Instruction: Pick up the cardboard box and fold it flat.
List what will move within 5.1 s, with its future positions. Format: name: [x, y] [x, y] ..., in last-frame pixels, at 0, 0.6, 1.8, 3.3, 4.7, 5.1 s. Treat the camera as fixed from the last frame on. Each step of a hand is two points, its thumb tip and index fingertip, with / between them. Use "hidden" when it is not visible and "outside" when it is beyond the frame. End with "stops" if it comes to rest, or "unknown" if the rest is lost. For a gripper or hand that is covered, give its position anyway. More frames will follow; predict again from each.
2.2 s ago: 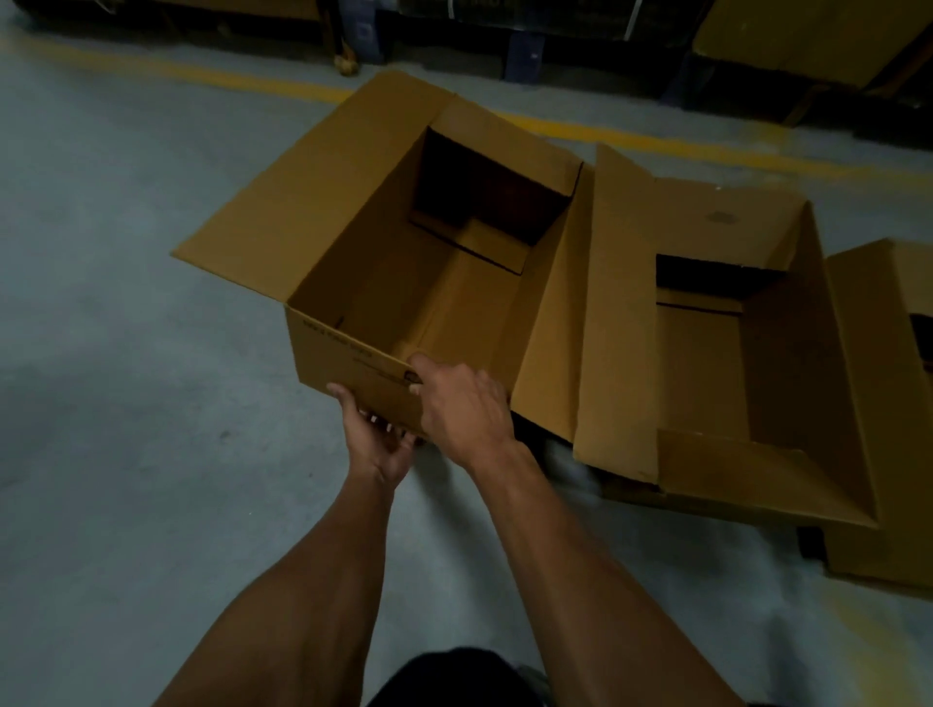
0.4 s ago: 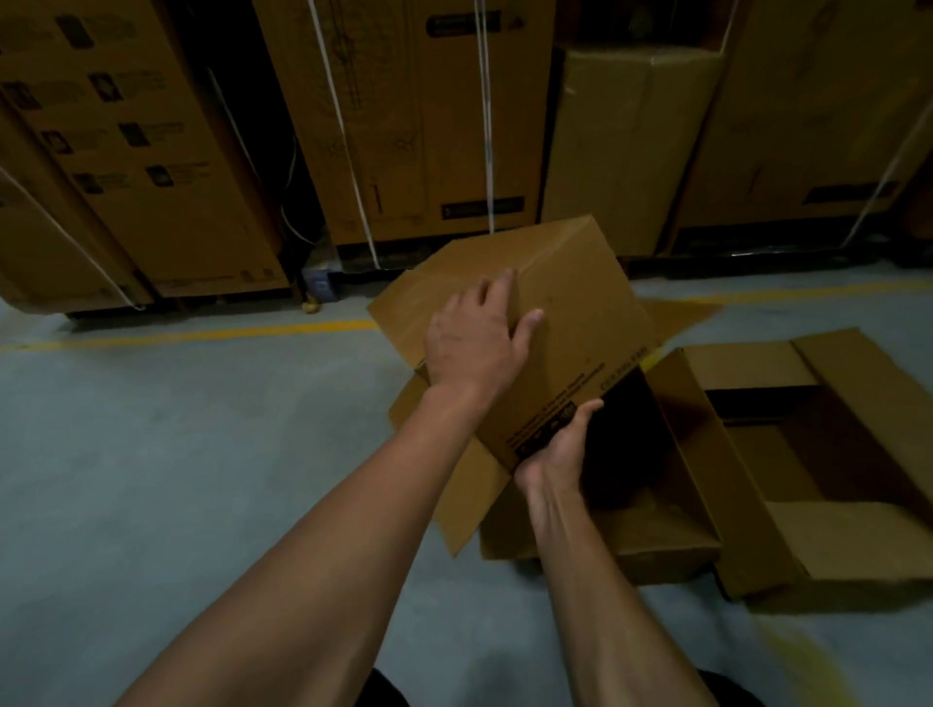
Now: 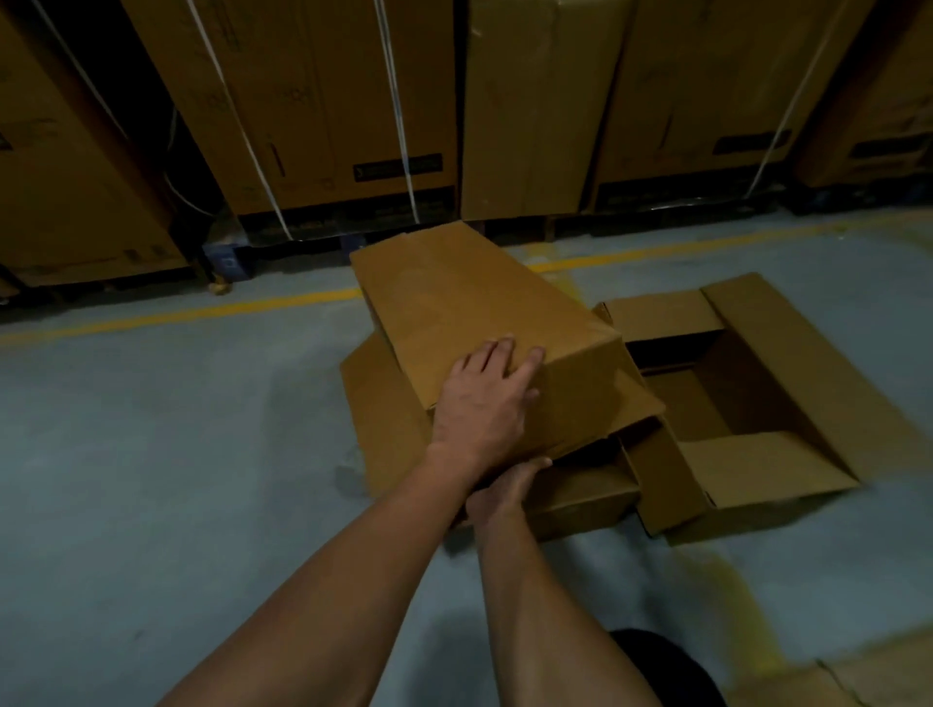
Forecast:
brown Crompton cardboard box: [441, 334] [466, 376] [454, 374] [464, 365] [459, 364] [469, 361]

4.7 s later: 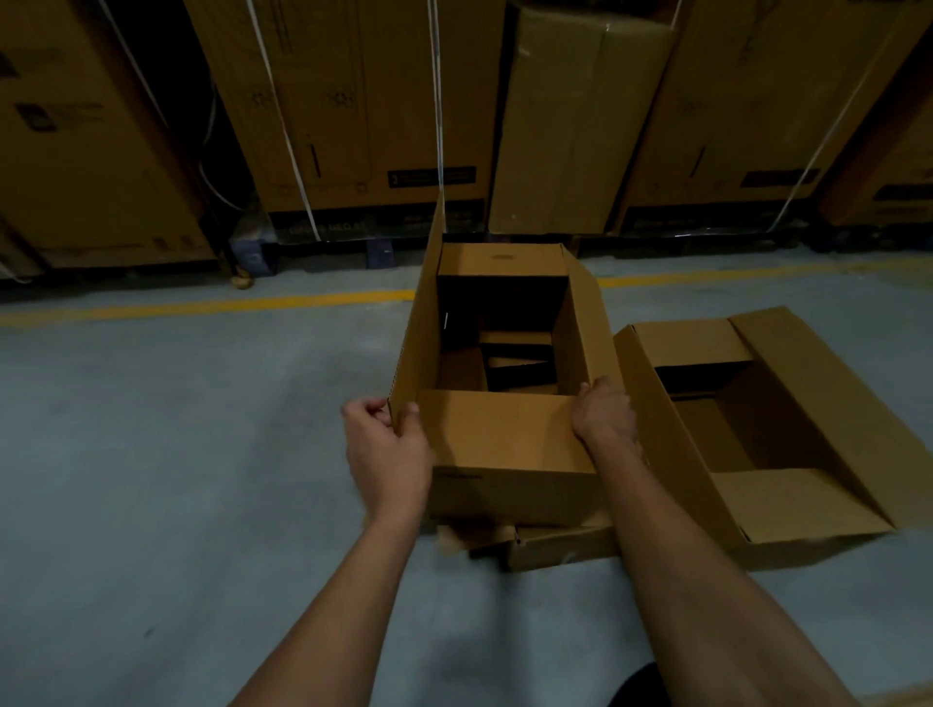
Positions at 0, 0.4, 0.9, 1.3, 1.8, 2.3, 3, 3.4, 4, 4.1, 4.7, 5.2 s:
brown Crompton cardboard box: [507, 379] [518, 377] [511, 375] [515, 374] [507, 377] [502, 374] [499, 374] [513, 377] [512, 372] [509, 371] [497, 372] [483, 369]
left hand: [408, 401]/[383, 404] [505, 394]/[500, 350] [459, 339]/[439, 282] [473, 317]/[464, 257] [423, 311]/[427, 301] [395, 320]/[398, 327] [435, 361]/[383, 322] [434, 367]/[420, 342] [482, 356]/[471, 372] [483, 346]/[472, 375] [524, 449]/[529, 460] [534, 501]/[530, 497]
right hand: [588, 384]/[596, 392] [595, 389]/[603, 394] [594, 390]/[602, 390] [598, 394]/[605, 396] [590, 385]/[599, 390] [599, 391]/[610, 391] [589, 387]/[599, 389] [588, 384]/[597, 388] [607, 388]/[611, 400] [600, 389]/[607, 412] [590, 394]/[604, 399] [583, 404]/[593, 425]

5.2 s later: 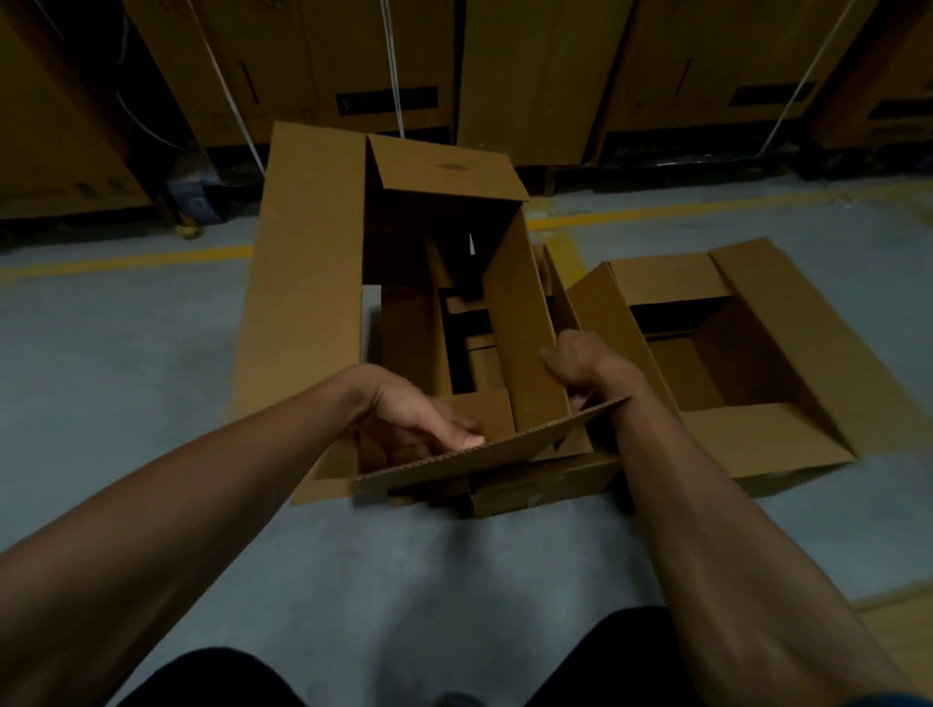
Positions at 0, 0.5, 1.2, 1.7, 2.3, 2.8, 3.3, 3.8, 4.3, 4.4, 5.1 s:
brown Crompton cardboard box: [430, 313] [414, 341] [410, 359] [409, 347] [459, 374] [468, 384] [468, 382] [462, 378] [466, 377] [466, 380] [466, 387]
left hand: [477, 455]/[485, 448] [452, 407]/[454, 450] [474, 540]/[499, 442] [481, 469]/[518, 433] [515, 537]/[521, 512] [459, 313]/[451, 274] [486, 235]/[486, 163] [474, 237]/[489, 189] [462, 221]/[479, 206] [461, 222]/[477, 207] [379, 363]/[346, 298]
right hand: [543, 348]/[554, 369] [517, 362]/[549, 378] [524, 368]/[531, 372] [521, 365]/[546, 373] [554, 343]/[576, 308] [546, 341]/[572, 309] [560, 343]/[574, 298] [558, 340]/[575, 295] [555, 340]/[570, 290] [552, 342]/[570, 290] [555, 379]/[578, 334]

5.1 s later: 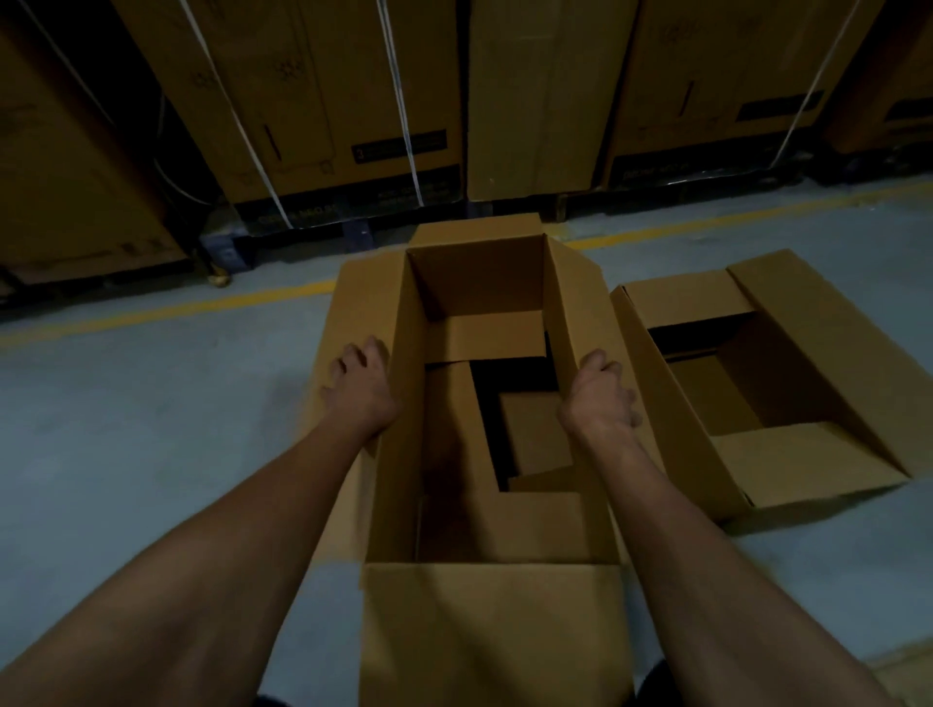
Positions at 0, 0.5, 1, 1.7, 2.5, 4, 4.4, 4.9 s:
brown Crompton cardboard box: [488, 423] [475, 430] [486, 422] [418, 373] [372, 405] [411, 153] [363, 125] [297, 92]
left hand: [401, 403]/[367, 341] [365, 444]/[353, 417] [393, 470]/[388, 446] [279, 351]/[247, 293] [244, 90]/[348, 224] [209, 305]/[283, 286] [150, 282]/[162, 251] [167, 227]/[143, 208]
right hand: [578, 411]/[597, 363] [581, 412]/[572, 393] [580, 410]/[577, 386] [554, 354]/[541, 312] [480, 406]/[470, 393] [671, 212]/[602, 234] [642, 210]/[609, 247] [293, 574]/[395, 533]

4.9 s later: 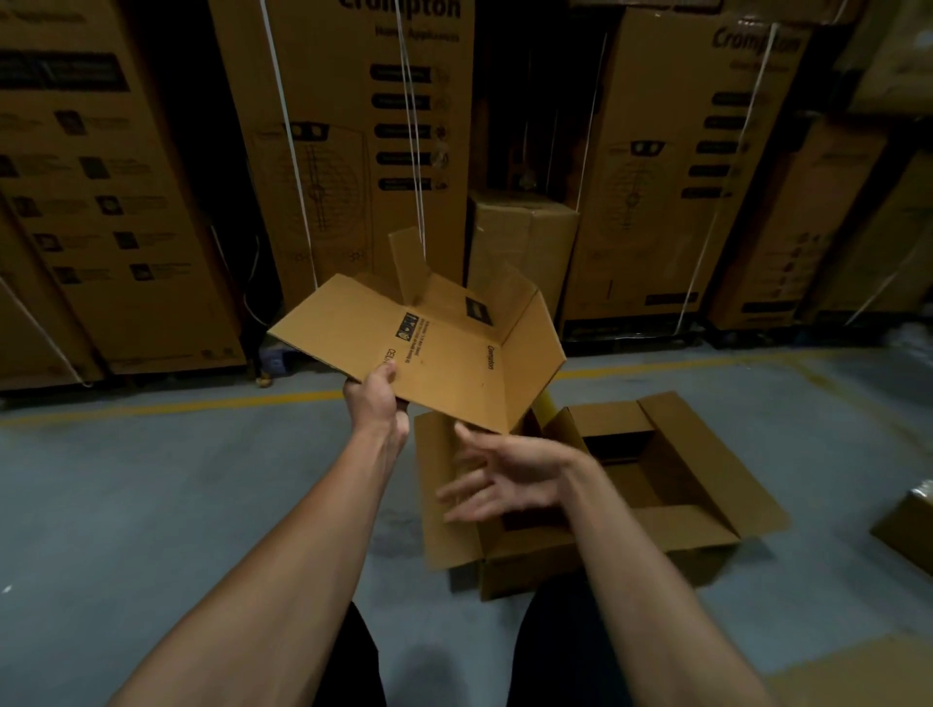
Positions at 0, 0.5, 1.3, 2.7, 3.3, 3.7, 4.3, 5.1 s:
brown Crompton cardboard box: [437, 335] [468, 339] [461, 463] [643, 417] [833, 598] outside outside outside
left hand: [397, 367]/[385, 360] [417, 366]/[413, 352] [411, 511]/[410, 496] [591, 467]/[586, 454] [771, 587]/[764, 593] outside outside outside
right hand: [455, 432]/[454, 461] [514, 383]/[522, 389] [501, 535]/[520, 527] [711, 528]/[732, 536] outside outside outside outside

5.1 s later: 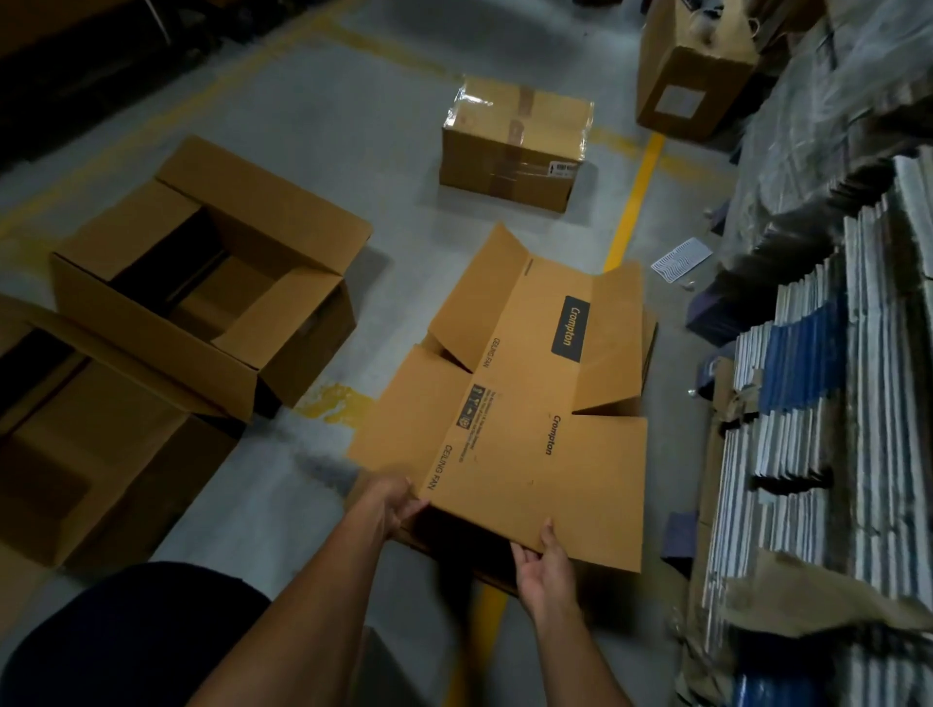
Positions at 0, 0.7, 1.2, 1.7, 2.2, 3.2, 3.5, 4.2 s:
brown Crompton cardboard box: [525, 394] [516, 412] [511, 387] stops
brown Crompton cardboard box: [95, 445] [95, 445] [95, 445] [95, 445] [95, 445] [60, 449] [45, 459] [16, 461]
left hand: [409, 488]/[420, 490] [410, 489]/[413, 483] [294, 414]/[304, 406] outside outside outside outside [54, 622]/[90, 622]
right hand: [542, 529]/[541, 532] [506, 533]/[510, 527] [366, 413]/[356, 406] [17, 475]/outside outside [39, 621]/[20, 598] [31, 609]/[25, 612] outside

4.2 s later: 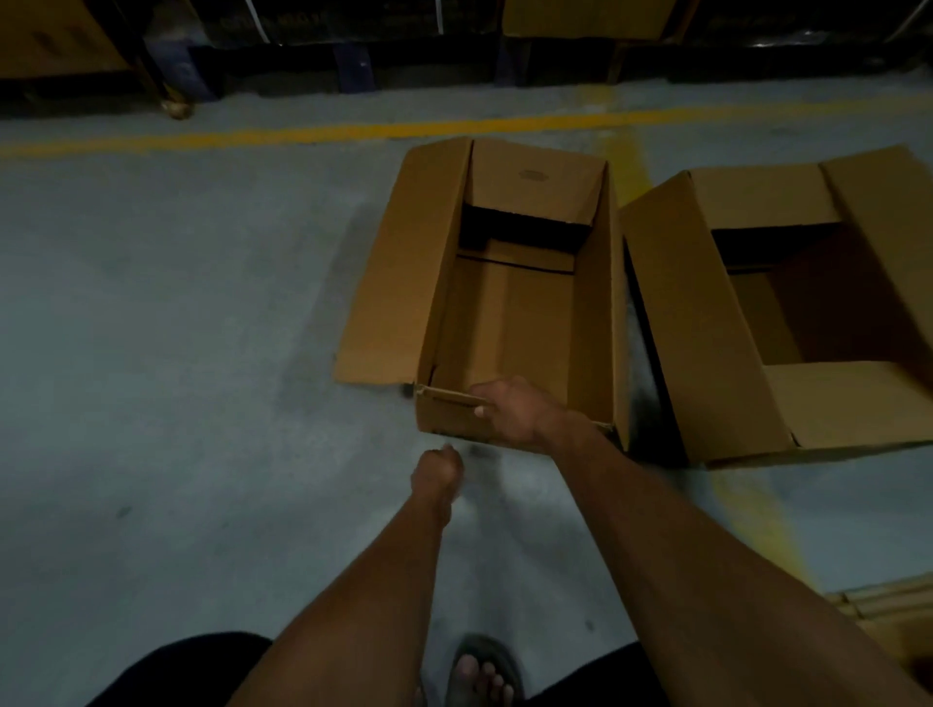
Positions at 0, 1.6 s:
brown Crompton cardboard box: [503, 299] [435, 168]
left hand: [452, 452]/[456, 470] [482, 77]/[417, 18]
right hand: [477, 407]/[465, 399] [608, 215]/[525, 188]

